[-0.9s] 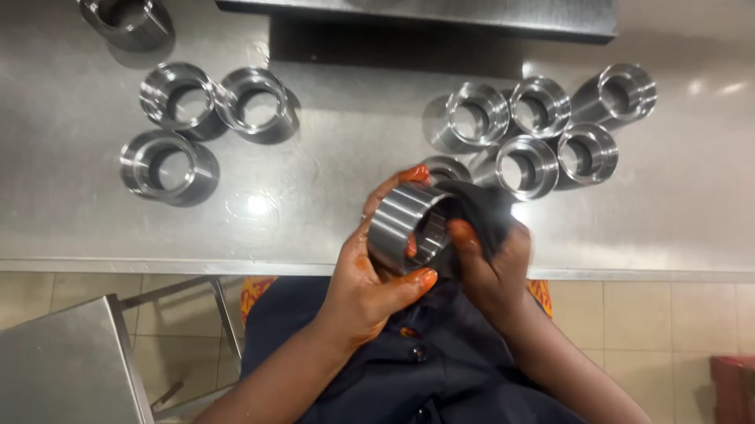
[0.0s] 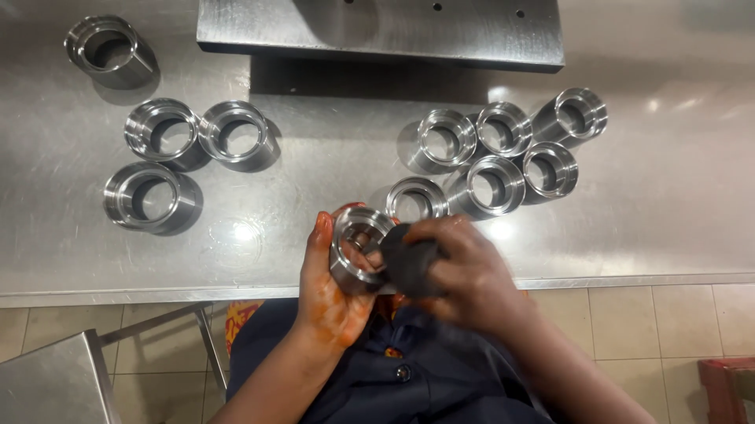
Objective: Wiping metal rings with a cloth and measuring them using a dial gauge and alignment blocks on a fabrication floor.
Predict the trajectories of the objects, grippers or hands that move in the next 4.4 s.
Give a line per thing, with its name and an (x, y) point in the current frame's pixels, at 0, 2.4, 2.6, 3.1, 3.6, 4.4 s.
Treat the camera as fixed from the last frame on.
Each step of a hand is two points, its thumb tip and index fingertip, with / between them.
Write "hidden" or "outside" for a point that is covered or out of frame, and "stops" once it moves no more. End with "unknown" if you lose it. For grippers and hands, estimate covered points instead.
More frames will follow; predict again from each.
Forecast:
dark grey cloth: (409, 259) (519, 9) outside (593, 187) (409, 305) (462, 347)
shiny steel ring: (363, 247) hidden outside (598, 176) stops
shiny steel ring: (235, 134) (221, 106) (222, 115) (222, 140) (395, 268) (426, 288)
left hand: (320, 217)/(357, 208) (272, 162)/(246, 144) (261, 157)/(245, 156) (253, 145)/(222, 124) (429, 300)/(412, 260) (431, 318)/(434, 302)
right hand: (400, 299)/(426, 278) outside outside (586, 196)/(606, 193) (392, 315)/(410, 302) (405, 271)/(404, 234)

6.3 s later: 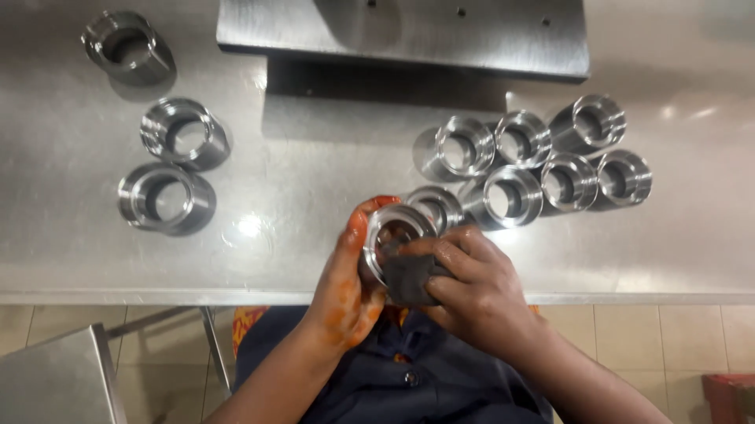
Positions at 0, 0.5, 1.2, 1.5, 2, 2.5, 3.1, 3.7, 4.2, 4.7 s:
dark grey cloth: (410, 278) outside outside (578, 29) (623, 263) (629, 245) (471, 318) (432, 364) (430, 317) (427, 316)
shiny steel ring: (396, 241) outside outside (541, 25) (574, 219) (598, 214) stops
shiny steel ring: (162, 198) (162, 198) (162, 198) (162, 198) (147, 203) (307, 258) (442, 342) (406, 292) (394, 275) (407, 267)
left hand: (353, 214)/(396, 204) (313, 199)/(304, 172) (320, 200)/(316, 181) (321, 203)/(312, 172) (198, 210)/(146, 196) (349, 293)/(325, 233) (465, 382)/(469, 345) (357, 301)/(406, 251) (354, 277)/(396, 252) (367, 252)/(402, 230)
right hand: (405, 316)/(438, 297) outside outside outside (585, 249)/(598, 224) (566, 250)/(594, 237) (427, 328)/(444, 303) (435, 383)/(463, 376) (415, 340)/(433, 312) (416, 341)/(423, 312)

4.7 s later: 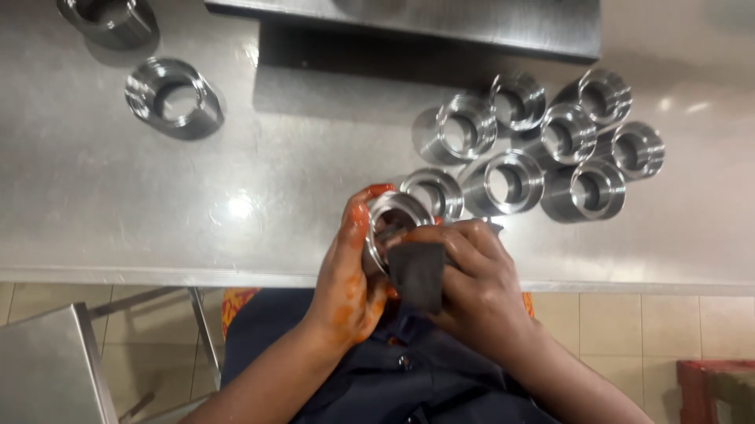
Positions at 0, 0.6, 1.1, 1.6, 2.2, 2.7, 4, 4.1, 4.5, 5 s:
dark grey cloth: (416, 274) outside hidden hidden outside (723, 61) (475, 298) (495, 266) (483, 239) (452, 326)
shiny steel ring: (398, 230) outside hidden hidden outside (658, 74) hidden hidden (669, 77) (669, 77)
shiny steel ring: (170, 95) (170, 95) (170, 95) (170, 95) (170, 95) (218, 162) (439, 302) (452, 298) (433, 273) (415, 253)
left hand: (358, 209)/(394, 192) (332, 167)/(319, 134) (325, 162)/(316, 137) (320, 165)/(312, 144) (294, 172)/(274, 144) (258, 174)/(231, 172) (462, 332)/(454, 312) (459, 332)/(462, 299) (452, 318)/(446, 251) (375, 253)/(414, 212)
right hand: (405, 298)/(413, 270) outside unknown

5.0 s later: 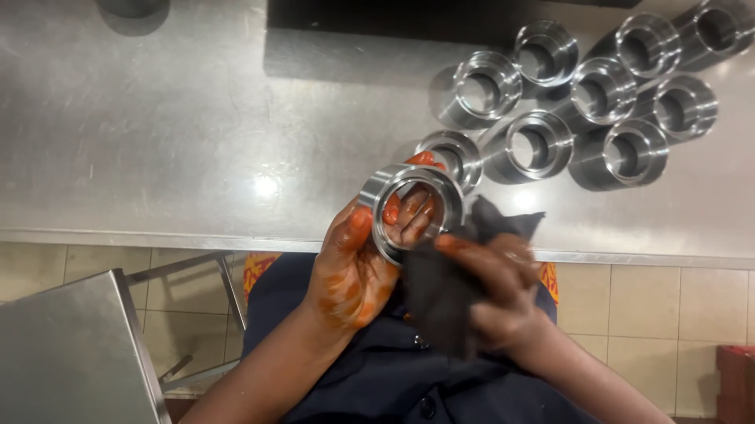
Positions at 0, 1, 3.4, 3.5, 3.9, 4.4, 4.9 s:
dark grey cloth: (448, 289) (499, 194) hidden outside (735, 106) (728, 114) (498, 195)
shiny steel ring: (410, 212) (422, 204) hidden hidden outside (735, 85) (735, 85)
shiny steel ring: (132, 5) (132, 5) (132, 5) (132, 5) outside (296, 125) (479, 252)
left hand: (362, 208)/(410, 167) (358, 178)/(404, 190) (198, 3)/outside (173, 1)/outside (179, 28)/(119, 15) (340, 151)/(314, 89) (481, 285)/(488, 257)
right hand: (433, 297)/(466, 284) (458, 215)/(462, 181) unknown

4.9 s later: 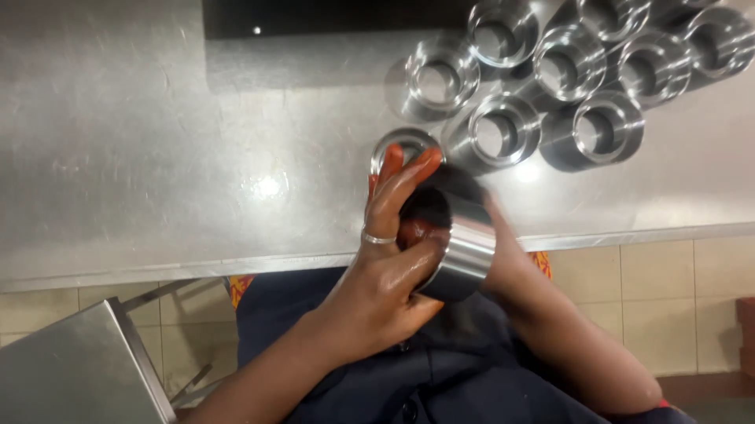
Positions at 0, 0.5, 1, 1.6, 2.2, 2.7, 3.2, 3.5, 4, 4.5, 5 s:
dark grey cloth: (458, 188) (456, 219) (468, 199) (432, 261) outside outside outside outside outside outside (731, 174)
shiny steel ring: (448, 247) (386, 219) (404, 212) (391, 196) outside outside outside outside outside outside outside
left hand: (449, 283)/(449, 255) (380, 250)/(409, 162) (363, 207)/(400, 166) (343, 162)/(400, 147) (346, 105)/(331, 63) (357, 106)/(354, 80) (371, 126)/(365, 101) (423, 180)/(434, 132) (439, 142)/(447, 97) (262, 190)/(239, 153) (258, 178)/(228, 140)
right hand: (415, 225)/(421, 181) (409, 244)/(456, 171) (430, 223)/(425, 181) (404, 302)/(428, 261) outside outside outside outside outside outside (714, 173)/(741, 160)

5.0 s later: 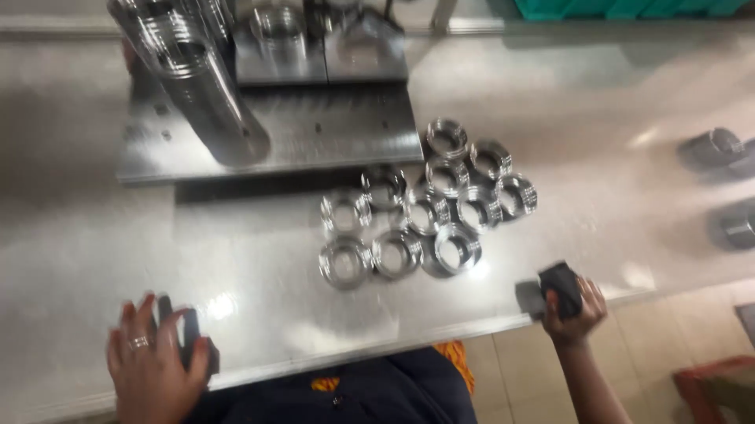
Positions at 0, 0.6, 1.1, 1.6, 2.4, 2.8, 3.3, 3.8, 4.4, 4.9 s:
dark grey cloth: (560, 289) (549, 262) (546, 263) (562, 278) (557, 283) (552, 289) (531, 263) (543, 267) (575, 265) (598, 224)
left hand: (203, 340)/(180, 311) (249, 340)/(220, 311) (319, 362)/(295, 296) (311, 352)/(297, 305) (344, 343)/(328, 295) (318, 350)/(299, 300) (319, 342)/(302, 294) (319, 350)/(298, 300) (315, 350)/(296, 304) (307, 331)/(293, 306)
right hand: (548, 290)/(565, 277) (539, 259)/(548, 249) (532, 264)/(547, 252) (549, 288)/(553, 282) (534, 292)/(540, 286) (533, 296)/(540, 289) (517, 270)/(529, 270) (526, 270)/(535, 265) (551, 263)/(566, 271) (474, 216)/(466, 172)

